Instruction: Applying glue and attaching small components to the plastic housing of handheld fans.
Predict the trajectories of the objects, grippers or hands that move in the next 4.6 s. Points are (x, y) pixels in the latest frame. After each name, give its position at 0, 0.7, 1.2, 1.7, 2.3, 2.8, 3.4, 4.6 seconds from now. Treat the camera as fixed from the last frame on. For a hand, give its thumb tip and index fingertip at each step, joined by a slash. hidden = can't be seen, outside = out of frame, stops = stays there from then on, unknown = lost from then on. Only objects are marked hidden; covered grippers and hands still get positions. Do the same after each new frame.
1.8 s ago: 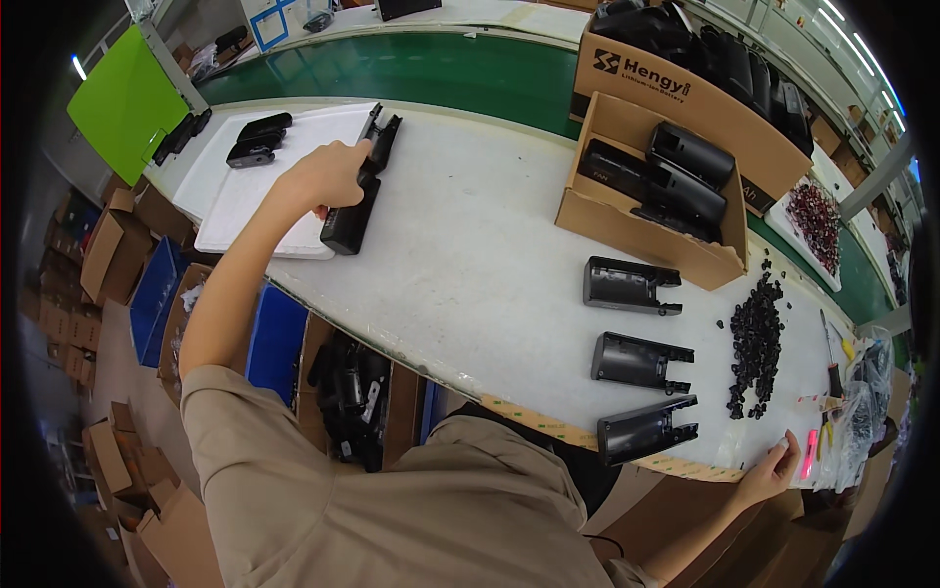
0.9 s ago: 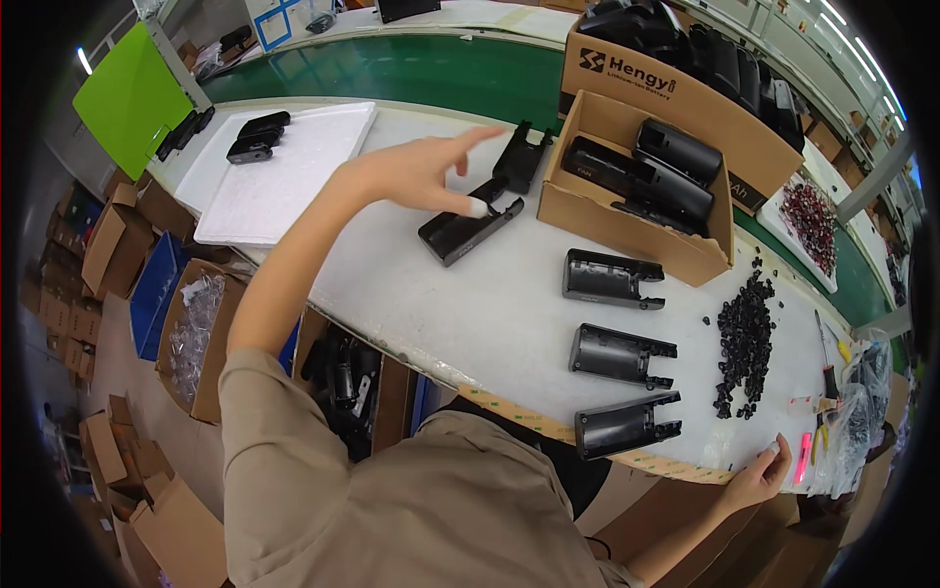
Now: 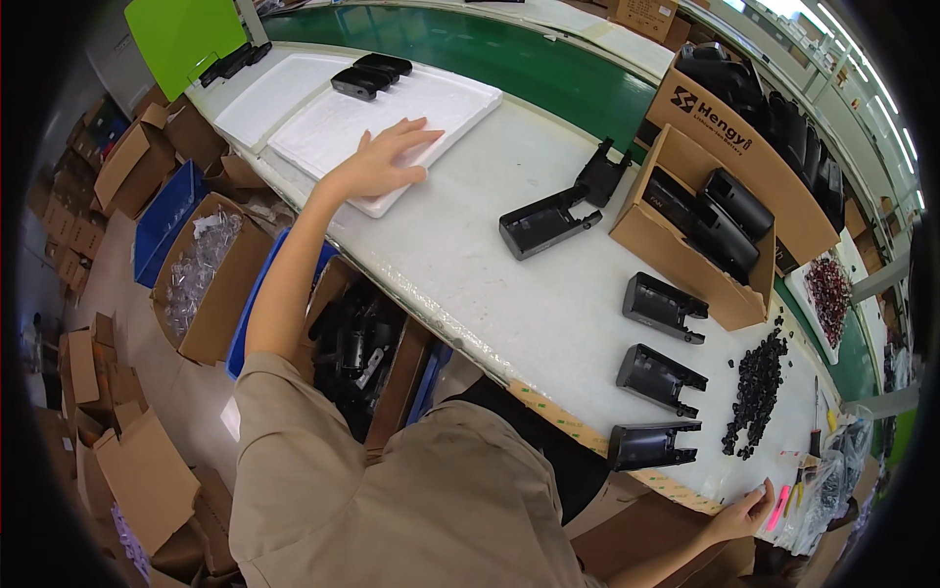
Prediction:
black plastic fan housing: (546, 223) (546, 223) (540, 231) (486, 199) (440, 182) (405, 171) (426, 157) (426, 157)
black plastic fan housing: (602, 175) (602, 175) (599, 172) (554, 150) (476, 105) stops
left hand: (424, 182)/(440, 136) (428, 165)/(430, 120) (548, 208)/(590, 181) (493, 179)/(525, 154) (418, 154)/(420, 148) (411, 141)/(464, 91) (534, 266)/(572, 230) (635, 306)/(649, 296)
right hand: (765, 489)/(770, 480) (766, 491)/(771, 481) (763, 493)/(768, 483) (762, 494)/(768, 484) (761, 495)/(768, 485) (761, 496)/(768, 484) (755, 502)/(765, 490) (745, 431)/(747, 406)

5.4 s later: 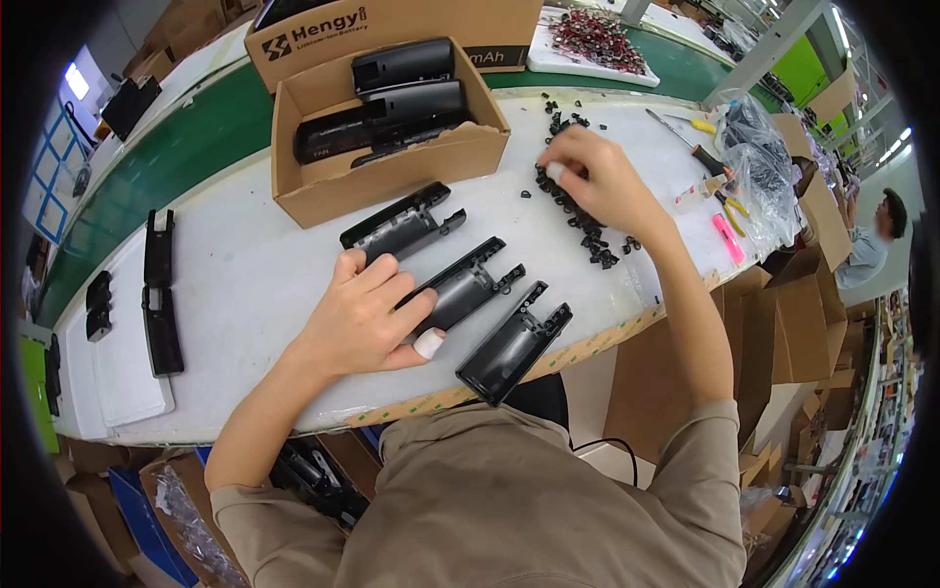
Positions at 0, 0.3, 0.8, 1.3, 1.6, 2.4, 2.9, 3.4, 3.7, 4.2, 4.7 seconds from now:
left hand: (432, 337)/(424, 304) (434, 326)/(425, 306) (432, 328)/(429, 310) (419, 329)/(417, 307) (420, 335)/(415, 311) (420, 314)/(412, 298) (419, 296)/(418, 273) (412, 290)/(414, 266) (416, 294)/(414, 268) (435, 311)/(436, 276) (463, 310)/(460, 256)
right hand: (566, 169)/(547, 159) (502, 95)/(478, 79) (474, 102)/(471, 101) (496, 81)/(475, 79) (509, 69)/(489, 67) (654, 219)/(631, 195) (683, 331)/(667, 304) (657, 359)/(653, 331) (646, 360)/(636, 333) (625, 381)/(617, 359) (602, 353)/(597, 350)

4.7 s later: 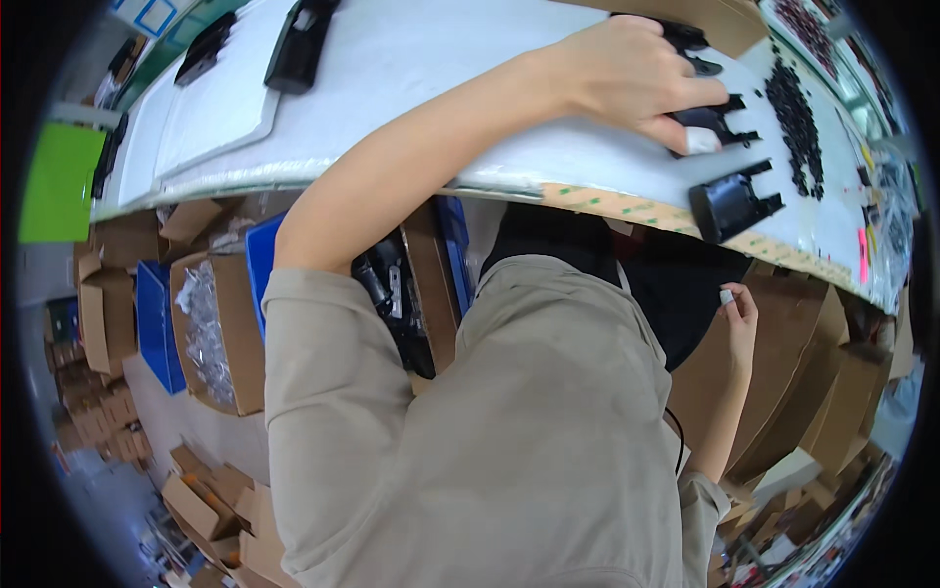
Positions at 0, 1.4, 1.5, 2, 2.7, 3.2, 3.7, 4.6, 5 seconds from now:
left hand: (689, 147)/(706, 98) (658, 45)/(627, 12) (659, 48)/(628, 14) (619, 15)/outside outside outside outside outside (306, 28)/(343, 36)
right hand: (725, 294)/(722, 289) (725, 259)/(720, 257) (726, 263)/(722, 263) (713, 284)/(712, 287) (701, 305)/(700, 305) (693, 286)/(695, 287) (689, 287)/(691, 288) (706, 270)/(710, 268) (605, 255)/(598, 223)

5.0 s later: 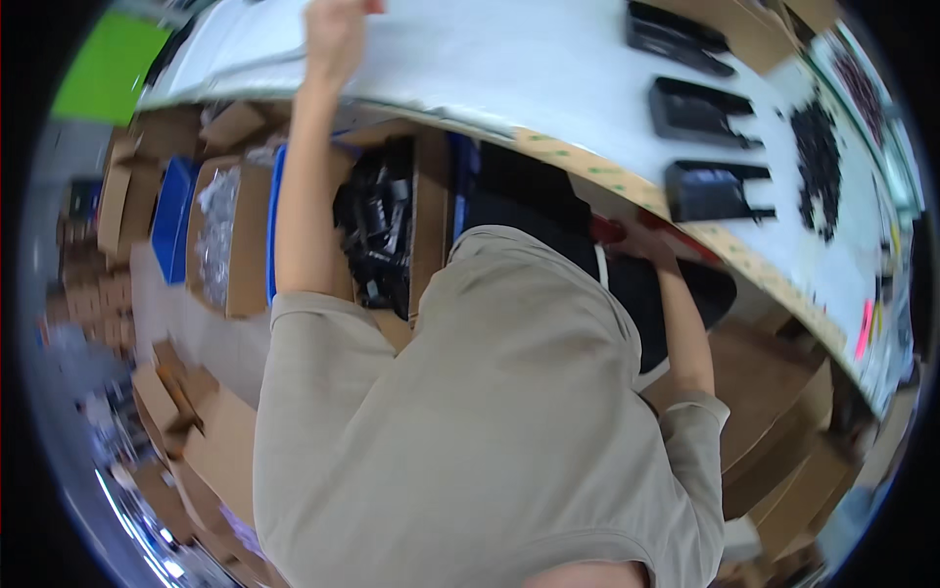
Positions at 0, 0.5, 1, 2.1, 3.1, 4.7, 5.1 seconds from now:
red plastic stool with sticker: (605, 231) (612, 267) (610, 302) (597, 332) (622, 387) (644, 348) (644, 348)
left hand: outside (409, 49)/outside (402, 83)/(401, 52) (393, 50)/(401, 31) (392, 33)/(392, 21) (440, 243)/(437, 216) (434, 249)/(434, 219)
right hand: (604, 251)/(606, 220) (654, 167)/(646, 140) (633, 120)/(626, 95) (652, 325)/(652, 297) (624, 420)/(660, 404) (611, 227)/(617, 225) (616, 225)/(619, 220)

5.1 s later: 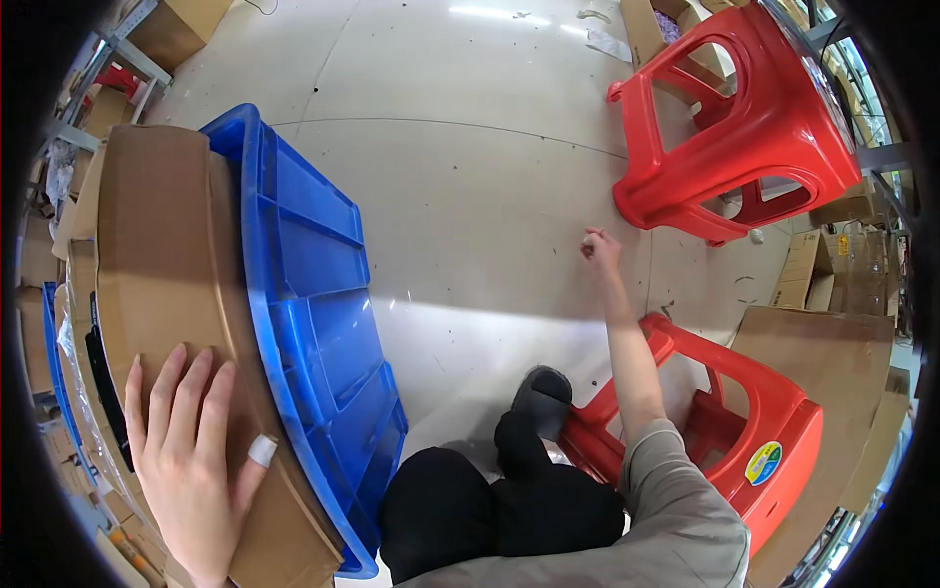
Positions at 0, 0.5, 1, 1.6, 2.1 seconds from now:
red plastic stool: (734, 129) (740, 130) (743, 145) (683, 188) (674, 198)
left hand: (248, 440)/(213, 365) (250, 445)/(222, 362) (271, 440)/(241, 358) (288, 457)/(262, 370) (301, 461)/(273, 378)
right hand: (587, 238)/(587, 231) (664, 201)/(675, 214) (690, 181)/(695, 179) (497, 176)/(507, 177) (496, 187)/(502, 177)

